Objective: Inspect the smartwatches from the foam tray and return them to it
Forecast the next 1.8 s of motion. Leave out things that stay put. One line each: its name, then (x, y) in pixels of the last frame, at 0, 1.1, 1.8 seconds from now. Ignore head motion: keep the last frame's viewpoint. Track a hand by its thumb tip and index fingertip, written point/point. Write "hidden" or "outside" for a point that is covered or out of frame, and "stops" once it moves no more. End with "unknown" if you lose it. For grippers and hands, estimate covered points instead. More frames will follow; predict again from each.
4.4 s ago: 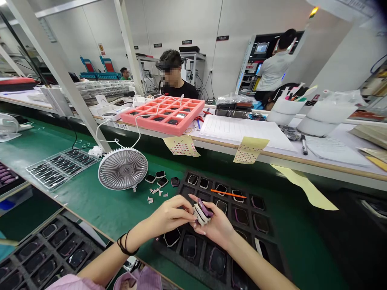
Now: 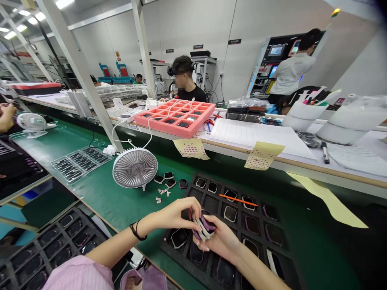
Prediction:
stack of purple and white smartwatches: (205, 228) (202, 223) (210, 216)
left hand: (201, 232)/(199, 224) (168, 195)/(168, 197) (201, 204)/(203, 203)
right hand: (203, 216)/(197, 225) (202, 213)/(196, 198) (212, 211)/(213, 193)

